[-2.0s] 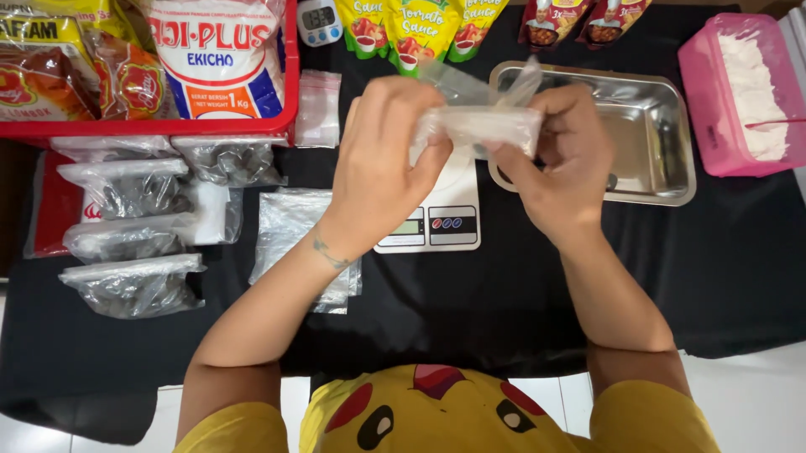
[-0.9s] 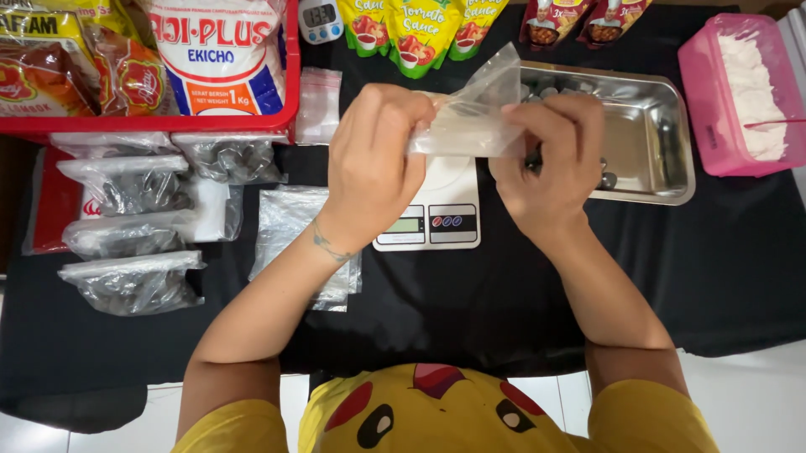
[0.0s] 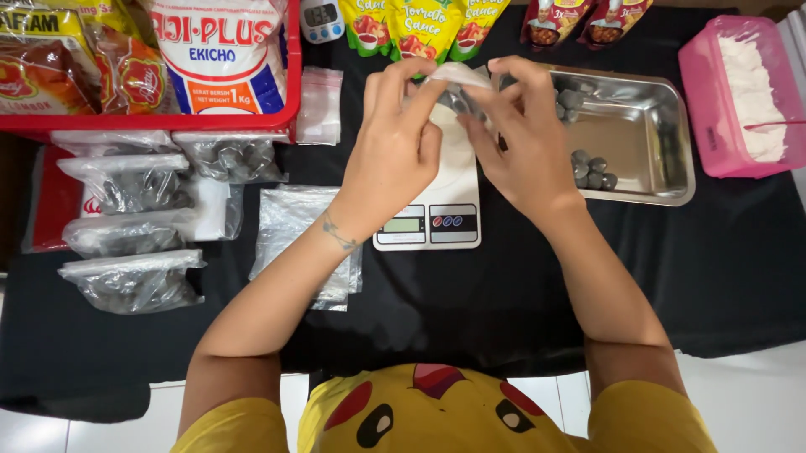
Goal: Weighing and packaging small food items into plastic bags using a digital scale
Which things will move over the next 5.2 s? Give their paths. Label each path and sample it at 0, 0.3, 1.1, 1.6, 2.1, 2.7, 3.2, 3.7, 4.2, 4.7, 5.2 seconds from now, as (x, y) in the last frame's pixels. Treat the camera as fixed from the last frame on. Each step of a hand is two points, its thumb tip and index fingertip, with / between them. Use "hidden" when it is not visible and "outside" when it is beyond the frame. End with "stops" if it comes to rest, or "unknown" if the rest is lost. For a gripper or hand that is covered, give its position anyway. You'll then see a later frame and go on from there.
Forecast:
clear plastic zip bag: (453, 98) (449, 104) (426, 129) (430, 133) stops
dark gray food ball: (598, 165) (598, 165) (598, 165) (598, 165) (598, 165) (598, 165) (598, 165) (598, 165) (598, 168) (597, 158) (597, 134)
left hand: (418, 122)/(445, 87) (413, 120)/(448, 81) (413, 133)/(430, 106) (414, 138)/(428, 118) (414, 140)/(423, 122) (414, 145)/(425, 119) (409, 142)/(420, 121) stops
right hand: (468, 115)/(463, 94) (465, 123)/(463, 87) (445, 131)/(441, 126) (454, 223)/(434, 213) (442, 389)/(400, 408) (661, 93)/(633, 93) (647, 103)/(641, 96) (594, 148)/(597, 146) (597, 175)/(600, 168) (596, 168)/(592, 150) (590, 150)/(592, 125)

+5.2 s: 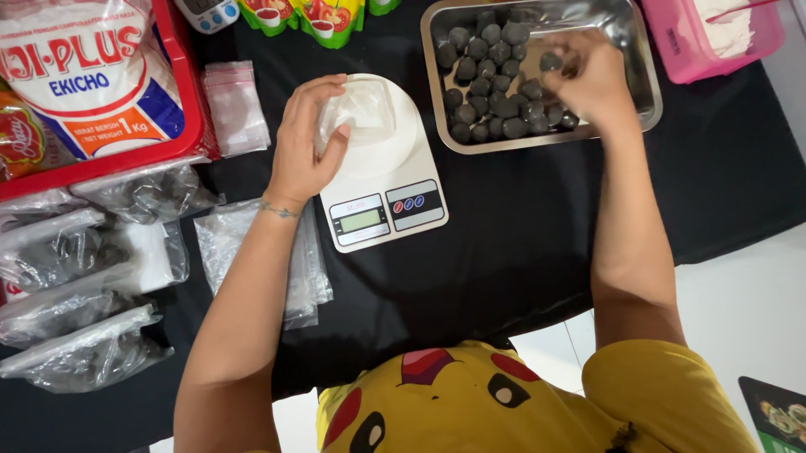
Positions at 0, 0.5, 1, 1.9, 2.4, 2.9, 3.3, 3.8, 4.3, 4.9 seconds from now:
dark gray food ball: (550, 62) (525, 37) (518, 41) (522, 34) (526, 33) (537, 38) (543, 35) (547, 31) (558, 23) (559, 23)
right hand: (547, 79)/(544, 50) (510, 55)/(531, 21) (502, 58)/(524, 25) (533, 36)/(526, 17) (510, 52)/(533, 16) (511, 53)/(561, 23) (514, 50)/(564, 24) (521, 42)/(567, 20) (579, 26)/(561, 19) (578, 21)/(568, 28)

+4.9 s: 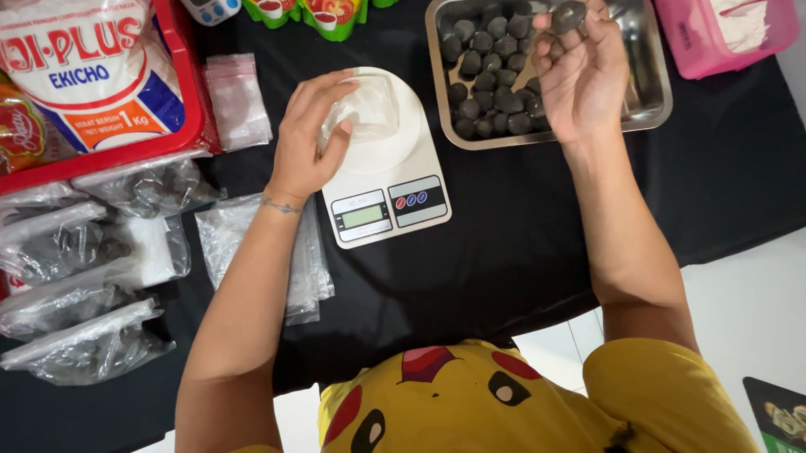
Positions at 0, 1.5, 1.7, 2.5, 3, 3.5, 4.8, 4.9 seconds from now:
clear plastic zip bag: (363, 106) (359, 110) (355, 114) (358, 114) (352, 116) (350, 119) (359, 116) (361, 116)
dark gray food ball: (568, 16) (547, 19) (537, 20) (428, 66) (365, 103) (351, 111) (345, 114) (345, 114)
right hand: (587, 14)/(577, 22) (555, 30)/(557, 0) (545, 33)/outside (431, 83)/(431, 47) (371, 117)/(371, 98) (363, 120)/(358, 105) (408, 63)/(409, 67) (448, 42)/(452, 45)

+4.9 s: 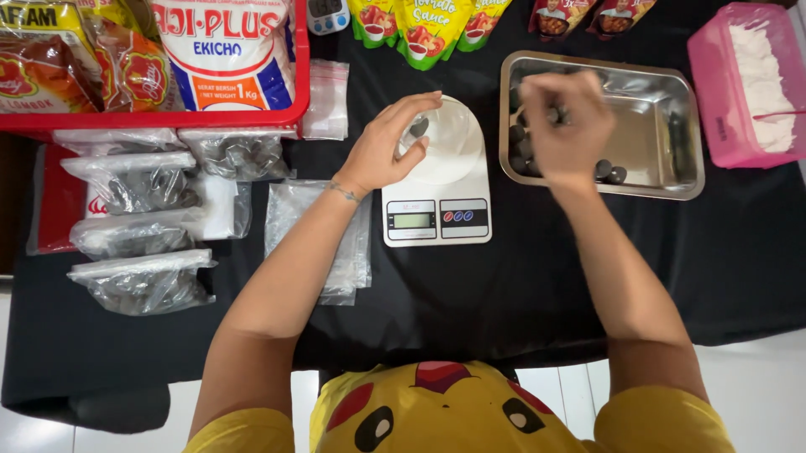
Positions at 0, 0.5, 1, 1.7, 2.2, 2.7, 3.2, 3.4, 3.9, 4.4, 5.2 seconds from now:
dark gray food ball: (585, 142) (585, 142) (585, 142) (585, 142) (585, 142) (584, 139) (597, 120) (612, 105) (645, 83) (646, 75) (656, 76)
right hand: (526, 84)/(530, 86) (686, 65)/(686, 67) (719, 75)/(717, 74) (623, 101)/(631, 110) (577, 130)/(590, 132) (569, 135)/(579, 139) (592, 104)/(595, 111) (613, 88)/(614, 91) (665, 70)/(648, 68) (635, 85)/(655, 58) (625, 76)/(671, 68)

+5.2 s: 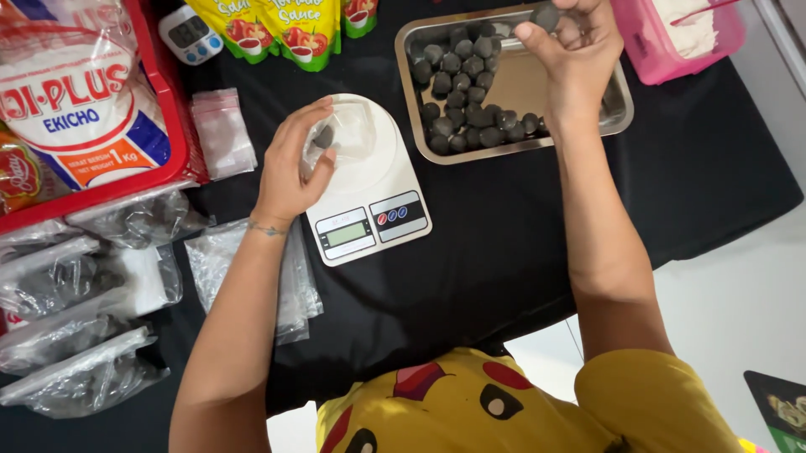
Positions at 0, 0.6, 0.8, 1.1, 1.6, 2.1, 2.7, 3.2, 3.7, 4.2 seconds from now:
dark gray food ball: (544, 18) (539, 19) (536, 17) (537, 18) (538, 18) (527, 23) (533, 27) (529, 30) stops
right hand: (517, 24)/(558, 4) (508, 23)/(553, 5) (511, 25)/(554, 5) (512, 26)/outside (513, 25)/outside (503, 35)/(535, 10) (501, 33)/(545, 14) (496, 37)/(547, 15) (495, 36)/(540, 16) (499, 34)/(536, 16)

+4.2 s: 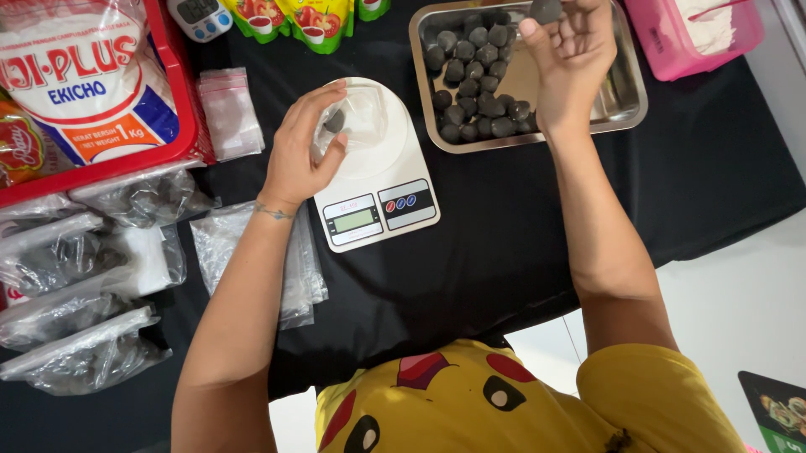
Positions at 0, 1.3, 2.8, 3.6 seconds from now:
dark gray food ball: (545, 10) (492, 32) (357, 112) (355, 109)
right hand: (519, 18)/outside (479, 48)/(510, 25) (360, 121)/(359, 105) (363, 116)/(354, 100)

